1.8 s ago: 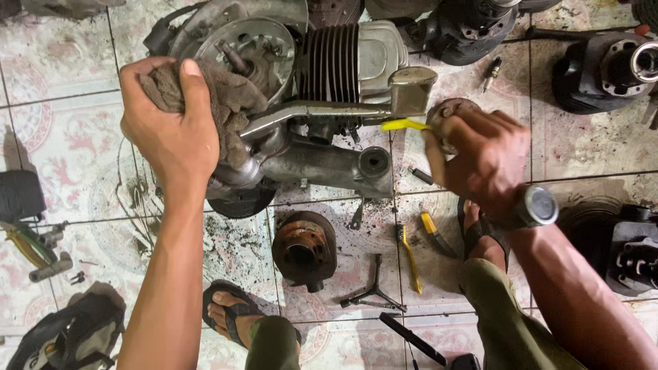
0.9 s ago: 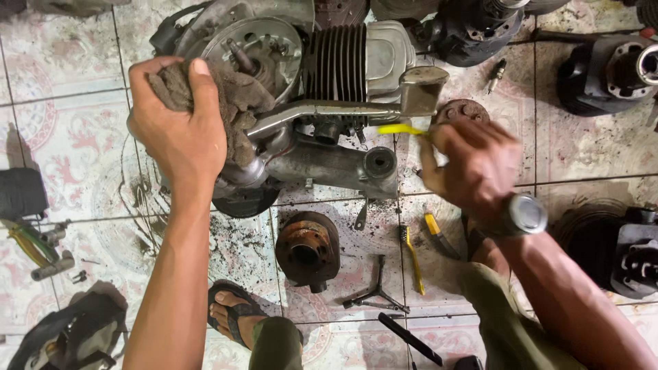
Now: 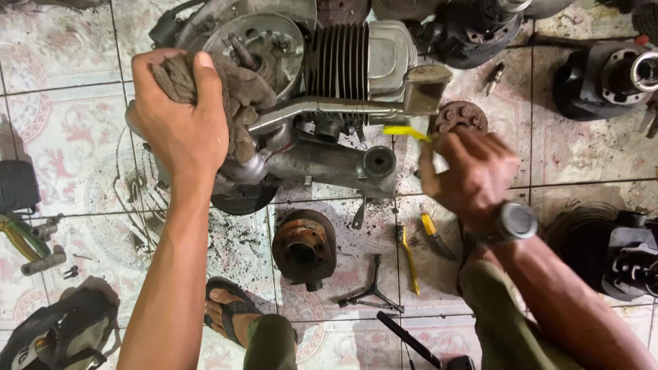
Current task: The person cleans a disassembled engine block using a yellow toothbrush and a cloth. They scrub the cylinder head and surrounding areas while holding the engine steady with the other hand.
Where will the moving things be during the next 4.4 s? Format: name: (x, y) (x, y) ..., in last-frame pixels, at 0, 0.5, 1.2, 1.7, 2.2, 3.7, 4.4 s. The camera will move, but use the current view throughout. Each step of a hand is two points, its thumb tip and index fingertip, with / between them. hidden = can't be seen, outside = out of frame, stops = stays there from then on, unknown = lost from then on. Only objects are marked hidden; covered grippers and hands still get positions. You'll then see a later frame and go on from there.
yellow toothbrush: (413, 133) (412, 134) (400, 131) (416, 129) (402, 130) (451, 98) (441, 116)
right hand: (429, 140)/(438, 159) (426, 140)/(438, 157) (415, 137)/(427, 155) (433, 136)/(440, 150) (418, 132)/(428, 145) (466, 115)/(462, 108) (445, 142)/(456, 118)

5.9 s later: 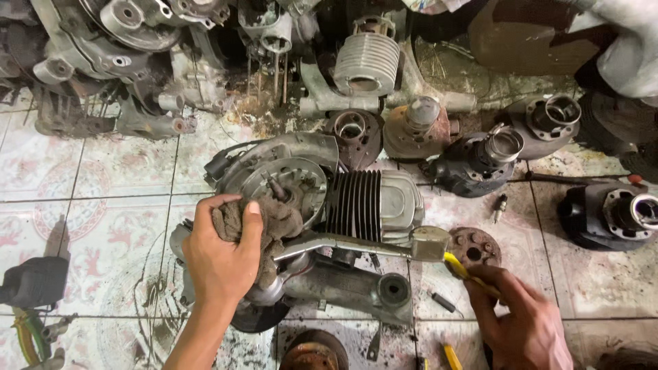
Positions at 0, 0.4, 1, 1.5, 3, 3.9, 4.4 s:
gray-brown cloth: (259, 223) (269, 223) (269, 218) (268, 223) (272, 224) (288, 297) (391, 324)
yellow toothbrush: (463, 271) (403, 242) (463, 228) (447, 273) (434, 312) (425, 316) (425, 316)
yellow and black utility knife: (452, 358) (452, 358) (452, 358) (452, 358) (452, 358) (455, 322) (429, 350)
left hand: (254, 208)/(239, 204) (270, 215)/(248, 203) (271, 214)/(254, 202) (268, 212)/(249, 205) (263, 204)/(247, 202) (295, 303)/(278, 271) (414, 339)/(391, 283)
right hand: (471, 287)/(471, 270) (450, 257)/(449, 269) (487, 252)/(479, 248) (463, 280)/(454, 273) (485, 340)/(479, 343) (446, 330)/(451, 315) (417, 358)/(424, 342)

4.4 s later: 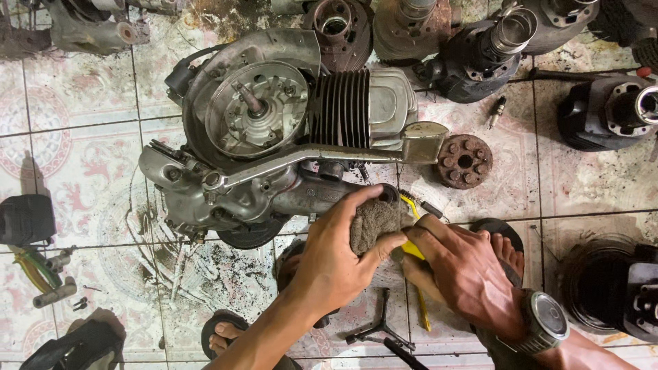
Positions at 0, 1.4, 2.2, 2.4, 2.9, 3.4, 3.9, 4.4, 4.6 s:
gray-brown cloth: (377, 228) (259, 148) stops
yellow and black utility knife: (414, 250) (447, 160) (431, 174) (426, 173) (409, 176) (417, 174) (418, 177) (405, 180) (423, 175)
left hand: (400, 240)/(378, 190) (255, 124)/(238, 106) stops
right hand: (403, 257)/(410, 243) (439, 165)/(442, 158) (423, 169)/(442, 184) (419, 169)/(429, 177) (407, 172)/(408, 174) (414, 173)/(417, 178) (414, 175)/(412, 167) (408, 175)/(403, 166) (419, 173)/(419, 167)

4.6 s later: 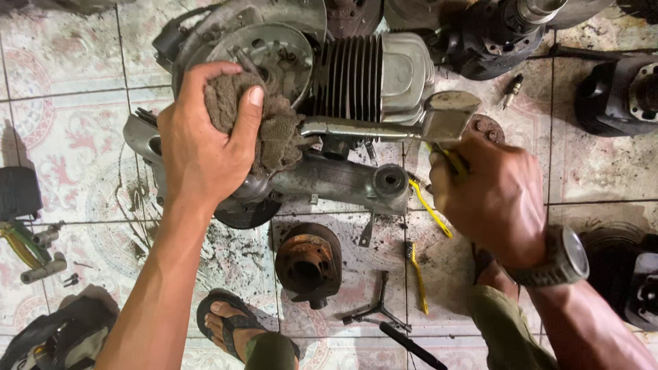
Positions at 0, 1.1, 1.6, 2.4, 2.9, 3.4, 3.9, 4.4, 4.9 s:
yellow and black utility knife: (451, 159) (431, 160) (422, 166) (431, 158) (436, 163) (439, 160) (416, 165) (423, 163) (411, 169)
right hand: (434, 157)/(434, 152) (424, 160)/(424, 170) (421, 160)/(413, 156) (423, 160)/(422, 172) (420, 155)/(415, 141) (434, 159)/(428, 153) (415, 163)/(413, 160) (420, 161)/(416, 160) (415, 165)/(404, 160)

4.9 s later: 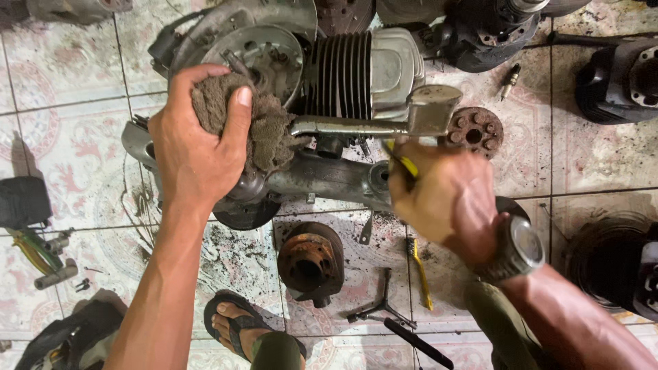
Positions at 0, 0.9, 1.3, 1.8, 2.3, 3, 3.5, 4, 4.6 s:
yellow and black utility knife: (405, 163) (443, 154) (441, 157) (445, 143) (445, 144) (444, 144) (434, 147) (445, 152) (442, 154)
right hand: (408, 159)/(398, 155) (430, 155)/(426, 142) (434, 150)/(433, 152) (456, 132)/(462, 141) (454, 136)/(464, 150) (449, 138)/(459, 147) (438, 149)/(438, 146) (434, 147)/(448, 152) (431, 150)/(427, 142)

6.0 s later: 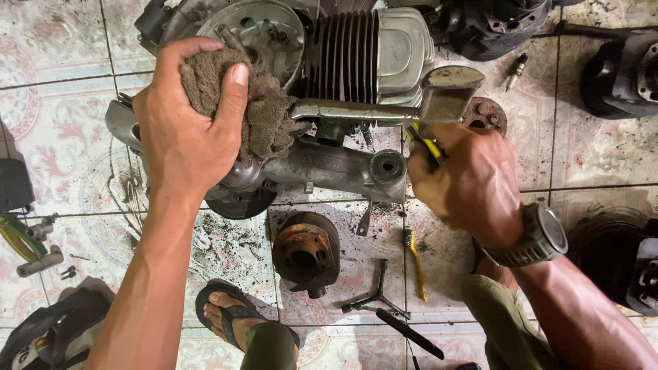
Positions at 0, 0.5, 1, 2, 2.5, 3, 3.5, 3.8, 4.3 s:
gray-brown cloth: (243, 103) (239, 103) (239, 102) (244, 105) (243, 104) (242, 104) (257, 114) (259, 119) (255, 100)
yellow and black utility knife: (430, 147) (434, 147) (424, 147) (438, 146) (425, 148) (427, 146) (428, 146) (424, 138) (430, 127)
left hand: (238, 67)/(216, 49) (239, 67)/(216, 51) (238, 68)/(216, 50) (239, 73)/(215, 53) (241, 76)/(216, 50) (240, 80)/(218, 55) (256, 88)/(239, 68) (250, 82)/(232, 72) (245, 67)/(221, 58)
right hand: (425, 146)/(422, 150) (429, 146)/(430, 152) (419, 143)/(418, 149) (426, 145)/(437, 156) (416, 151)/(417, 141) (418, 148)/(422, 136) (413, 156)/(430, 153) (410, 151)/(433, 157) (416, 141)/(419, 121)

